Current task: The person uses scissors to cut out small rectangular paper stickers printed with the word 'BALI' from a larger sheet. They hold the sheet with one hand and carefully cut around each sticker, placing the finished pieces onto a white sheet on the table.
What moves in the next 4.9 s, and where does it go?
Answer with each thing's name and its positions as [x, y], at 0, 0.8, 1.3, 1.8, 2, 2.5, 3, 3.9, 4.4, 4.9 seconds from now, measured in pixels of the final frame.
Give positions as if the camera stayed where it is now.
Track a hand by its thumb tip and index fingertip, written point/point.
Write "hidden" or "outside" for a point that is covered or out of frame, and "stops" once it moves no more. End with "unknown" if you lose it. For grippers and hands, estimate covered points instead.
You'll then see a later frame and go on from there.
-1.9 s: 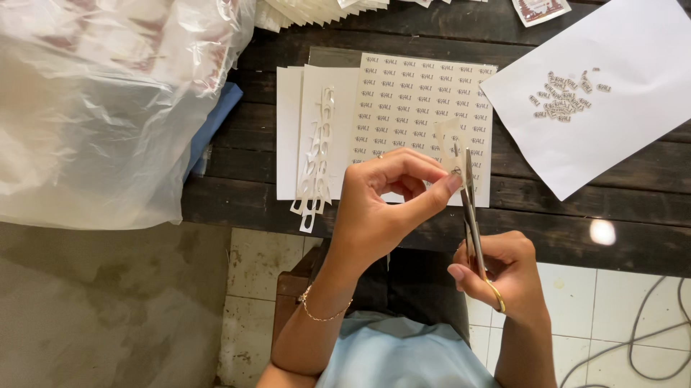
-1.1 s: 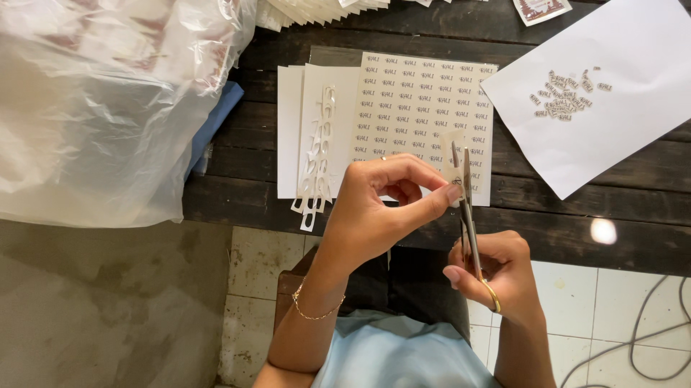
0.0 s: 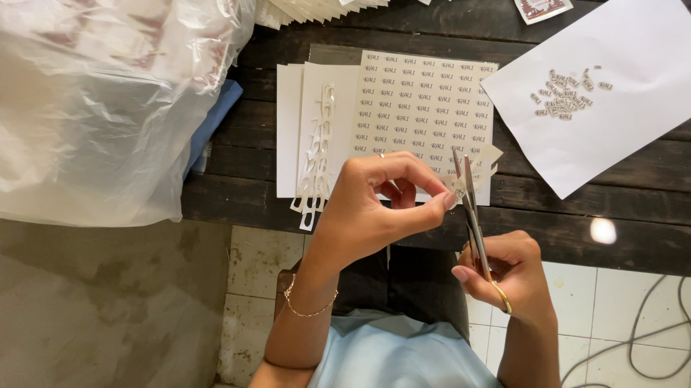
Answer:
metal scissors with gold handles: [475, 230] [477, 219] [474, 220] [475, 219] [475, 219] [474, 219] [473, 220] [519, 125] [496, 103] [550, 86]
narrow strip of BALI stickers: [475, 178] [472, 162] [480, 162] [481, 163] [482, 165] [478, 158] [478, 162] [448, 183] stops
small BALI sticker: hidden hidden hidden hidden hidden hidden hidden [425, 150] [443, 165] [496, 130]
left hand: [450, 200]/[440, 206] [463, 181]/[452, 189] [459, 174]/[451, 182] [459, 173]/[452, 176] [459, 173]/[453, 176] [459, 169]/[452, 172] [455, 170]/[451, 169] [427, 153]/[425, 145] [435, 170]/[439, 156] [420, 207]/[417, 185]
right hand: [451, 268]/[483, 285] [443, 257]/[469, 283] [444, 257]/[472, 284] [445, 256]/[475, 282] [447, 257]/[476, 284] [450, 255]/[480, 283] [451, 256]/[482, 282] [470, 168]/[463, 182] [447, 163]/[452, 163] [494, 125]/[500, 132]

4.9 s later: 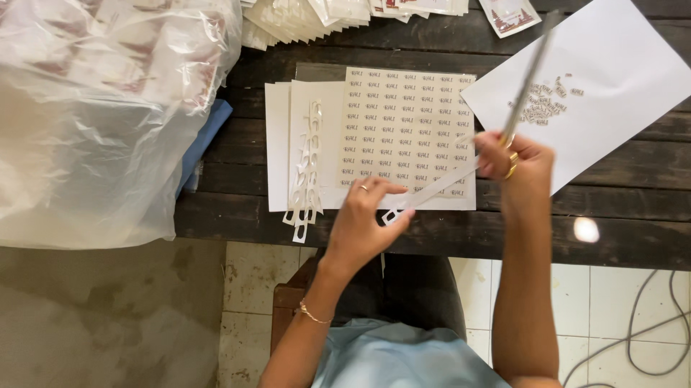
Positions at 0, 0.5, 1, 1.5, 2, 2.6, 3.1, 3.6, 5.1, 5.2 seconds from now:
metal scissors with gold handles: [523, 95] [594, 81] [515, 141] [515, 148] [591, 215] [454, 210] [472, 211] [476, 212] [482, 223] [480, 224]
narrow strip of BALI stickers: [439, 186] [444, 190] [429, 170] [423, 172] [404, 178] [430, 188] [450, 193] [455, 195] [451, 211] [446, 211]
small BALI sticker: [476, 138] [551, 109] hidden hidden hidden hidden hidden hidden hidden hidden
left hand: [408, 214]/[404, 193] [403, 213]/[404, 200] [408, 184]/[414, 178] [420, 192]/[418, 181] [414, 182]/[413, 177] [442, 193]/[418, 217] [440, 201]/[438, 204] [444, 211]/[434, 217] [441, 225]/[432, 229] [438, 224]/[428, 225]
right hand: [473, 134]/[479, 139] [552, 108]/[557, 110] [450, 179]/[447, 178] [424, 205]/[444, 201] [497, 204]/[506, 210] [412, 268]/[423, 270] [424, 266]/[425, 270] [425, 265]/[433, 283] [432, 272]/[441, 298] [431, 272]/[442, 296]

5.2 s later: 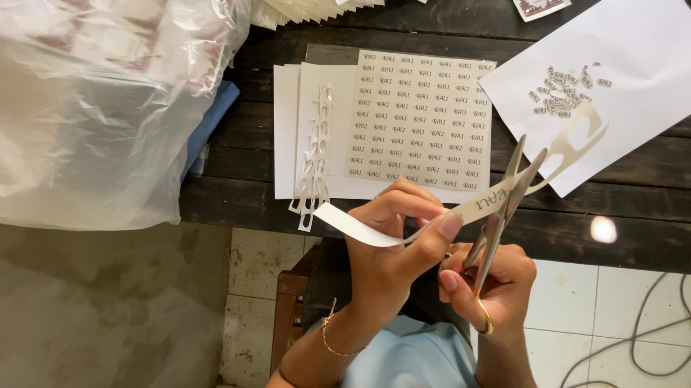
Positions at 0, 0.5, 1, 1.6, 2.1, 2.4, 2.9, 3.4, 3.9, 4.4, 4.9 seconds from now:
metal scissors with gold handles: [497, 222] [489, 226] [483, 226] [487, 227] [490, 226] [490, 226] [491, 236] [488, 248] [489, 246] [492, 240] [490, 249]
narrow strip of BALI stickers: [471, 211] [442, 196] [432, 191] [437, 201] [441, 208] [441, 210] [427, 206] [418, 183] [418, 173] [421, 197] [465, 124]
left hand: [454, 221]/[443, 222] [434, 192]/[425, 206] [465, 199]/[442, 219] [469, 208]/[449, 228] [477, 210]/[464, 228] [476, 211]/[466, 227] [475, 218]/[459, 213] [464, 220]/[416, 212] [467, 216]/[433, 206] [478, 218]/[433, 231] [467, 212]/[447, 197]
right hand: [442, 270]/[452, 295] [440, 274]/[453, 296] [438, 277]/[448, 295] [439, 285]/[443, 295] [439, 284]/[470, 297] [438, 282]/[475, 296] [448, 293]/[461, 298] [457, 298]/[478, 303] [452, 293]/[476, 304] [450, 289]/[464, 307] [451, 292]/[471, 309]

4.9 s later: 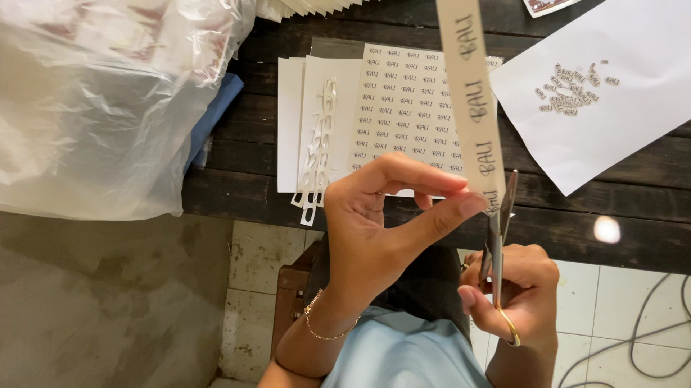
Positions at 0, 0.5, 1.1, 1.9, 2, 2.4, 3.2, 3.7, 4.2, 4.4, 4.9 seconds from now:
metal scissors with gold handles: [497, 244] [498, 244] [498, 240] [498, 237] [498, 237] [498, 243] [492, 228] [494, 233] [486, 245] [490, 241] [485, 213]
narrow strip of BALI stickers: [477, 113] [488, 120] [496, 120] [506, 125] [504, 125] [527, 126] [531, 119] [546, 131] [542, 155] [541, 159] [535, 161]
left hand: [477, 203]/[457, 188] [480, 205]/[464, 197] [479, 204]/[464, 199] [480, 209]/[466, 201] [481, 209]/[465, 201] [484, 216]/[470, 208] [478, 196]/[467, 195] [485, 202]/[471, 204] [473, 205]/[455, 213] [482, 205]/[461, 191] [479, 188]/[461, 190]
right hand: [456, 286]/[476, 304] [457, 292]/[477, 302] [457, 287]/[486, 298] [456, 279]/[483, 301] [453, 280]/[483, 300] [459, 287]/[486, 302] [445, 272]/[465, 297] [454, 287]/[468, 295] [454, 290]/[482, 306] [454, 286]/[478, 304] [440, 260]/[447, 287]

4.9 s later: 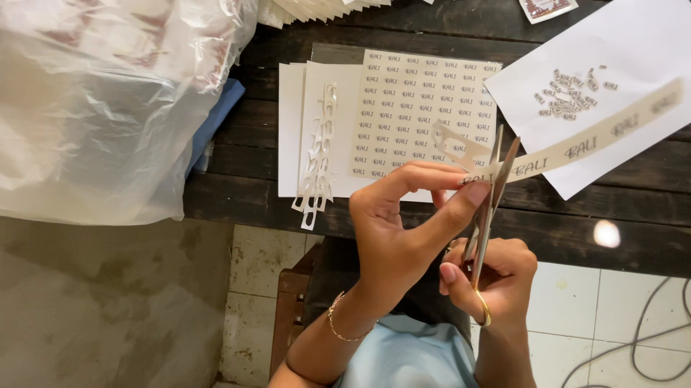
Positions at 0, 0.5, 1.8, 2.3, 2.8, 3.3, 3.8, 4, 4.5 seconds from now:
metal scissors with gold handles: [485, 216] [485, 220] [496, 217] [496, 220] [499, 234] [498, 247] [491, 238] [488, 235] [487, 231]
narrow strip of BALI stickers: [534, 165] [531, 181] [540, 173] [540, 185] [526, 204] [491, 199] [482, 177] stops
left hand: [479, 191]/[461, 193] [476, 190]/[465, 198] [490, 204]/[474, 214] [489, 202]/[472, 206] [481, 205]/[466, 212] [468, 208]/[458, 216] [461, 202]/[450, 206] stops
right hand: [440, 263]/[447, 289] [441, 266]/[452, 292] [441, 271]/[466, 291] [447, 269]/[460, 292] [456, 277]/[481, 299] [475, 290]/[500, 305] [481, 280]/[511, 299] [478, 275]/[507, 295] [477, 280]/[505, 291]

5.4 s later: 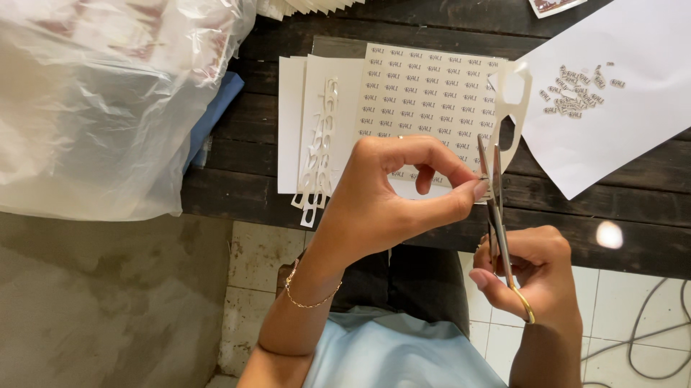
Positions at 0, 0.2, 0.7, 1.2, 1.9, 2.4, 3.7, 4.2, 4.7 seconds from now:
metal scissors with gold handles: [498, 223] [495, 223] [497, 221] [498, 226] [494, 208] [555, 108] [637, 69] [435, 172] [426, 171]
narrow strip of BALI stickers: [502, 162] [495, 160] [494, 160] [498, 166] [404, 168] [404, 168] [404, 168] [404, 168] [409, 162]
small BALI sticker: hidden hidden hidden hidden [483, 176] [467, 139] [593, 97] hidden hidden
left hand: [480, 186]/[464, 196] [480, 189]/[465, 196] [480, 188]/[469, 195] [483, 199]/[470, 203] [481, 182]/[477, 179] [466, 143]/[463, 133] [351, 177]/[376, 180] [395, 193]/[399, 169] [396, 189]/[401, 172]
right hand: [467, 270]/[494, 284] [467, 269]/[499, 285] [467, 266]/[498, 283] [470, 276]/[500, 286] [467, 255]/[491, 274] [477, 149]/[471, 149] [591, 101]/[597, 102] [406, 204]/[431, 202] [404, 201]/[429, 204]

